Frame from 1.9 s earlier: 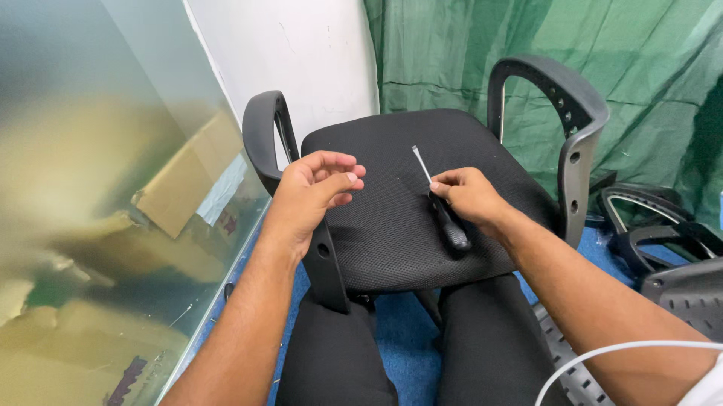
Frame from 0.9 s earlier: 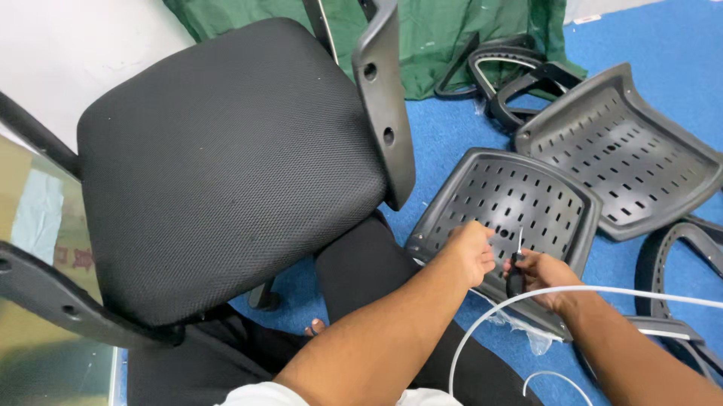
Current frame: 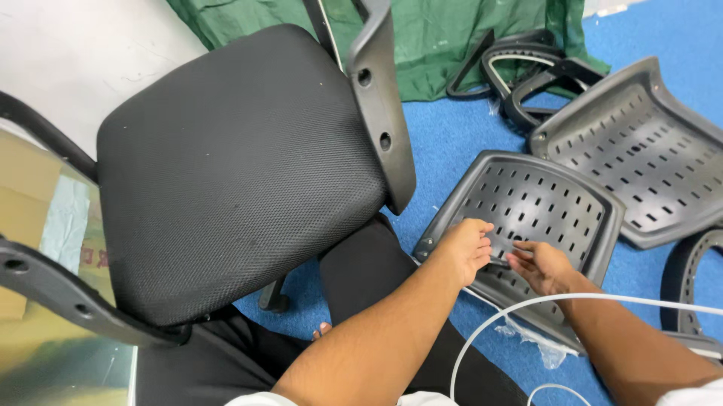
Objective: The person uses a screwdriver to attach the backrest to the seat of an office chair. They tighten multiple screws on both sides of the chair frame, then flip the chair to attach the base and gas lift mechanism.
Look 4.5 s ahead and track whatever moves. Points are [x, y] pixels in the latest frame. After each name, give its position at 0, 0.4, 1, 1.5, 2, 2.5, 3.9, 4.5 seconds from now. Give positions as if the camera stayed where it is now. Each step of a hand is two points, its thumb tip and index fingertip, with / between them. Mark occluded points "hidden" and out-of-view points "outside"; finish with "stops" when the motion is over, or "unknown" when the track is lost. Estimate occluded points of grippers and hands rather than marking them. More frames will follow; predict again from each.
black-handled screwdriver: [514, 256] [494, 259] stops
black office chair with armrests: [243, 175] [243, 175] [243, 159] [245, 168] [248, 162] [243, 142] [126, 83] [178, 53]
left hand: [490, 225]/[486, 234] [469, 215]/[470, 211] [30, 169]/outside outside outside outside outside [66, 361]/[1, 377]
right hand: [521, 245]/[517, 248] [450, 144]/[433, 148] [352, 47]/[381, 22] outside outside outside outside [515, 223]/[601, 179]

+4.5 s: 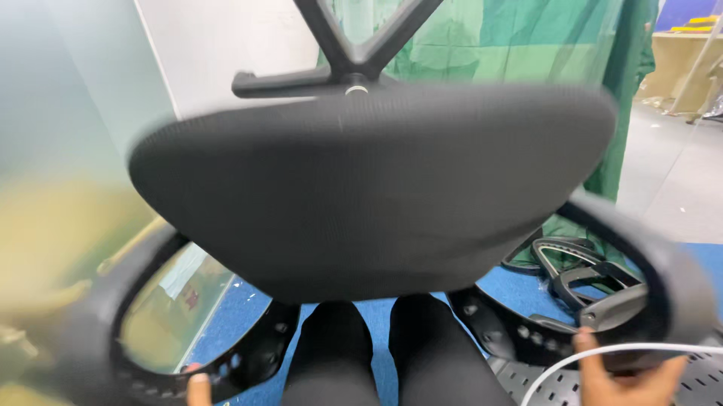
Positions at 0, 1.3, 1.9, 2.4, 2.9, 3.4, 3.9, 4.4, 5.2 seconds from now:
black office chair with armrests: [373, 186] [364, 285] [363, 309] [367, 316] [373, 281] [396, 344] [401, 366] [371, 369] [371, 369]
left hand: [189, 365]/[146, 359] outside/[229, 405] outside [275, 271]/[281, 290] [255, 242]/[254, 262] [167, 363]/[184, 389] outside [393, 318]/[380, 313] [404, 370]/[391, 348]
right hand: [586, 341]/[650, 322] [510, 355]/[521, 349] [509, 366]/[514, 362] [444, 251]/[432, 271] [470, 212]/[470, 229] [611, 322]/[607, 336] [598, 381]/outside [589, 381]/outside outside

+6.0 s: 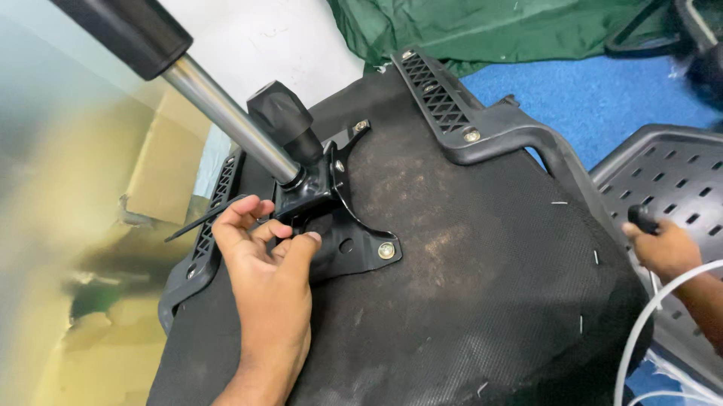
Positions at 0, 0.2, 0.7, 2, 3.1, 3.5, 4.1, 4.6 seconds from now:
black-handled screwdriver: [645, 222] [707, 113] [551, 140] [561, 182] [297, 179] [262, 195] [269, 189] [267, 213]
black office chair with armrests: [378, 248] [378, 248] [378, 248] [361, 259] [315, 286] stops
left hand: [315, 239]/[260, 201] [310, 249]/[253, 210] [271, 276]/[189, 244] [225, 173]/[273, 167] [361, 297]/[370, 280] [358, 299]/[364, 287] [360, 300]/[366, 283] [363, 306]/[367, 288]
right hand: [633, 224]/[652, 223] [680, 124]/[685, 140] [507, 181]/[555, 106] [519, 215]/[568, 159] outside/[236, 104] [193, 1]/[202, 144] [187, 17]/[219, 121] [205, 78]/[236, 160]

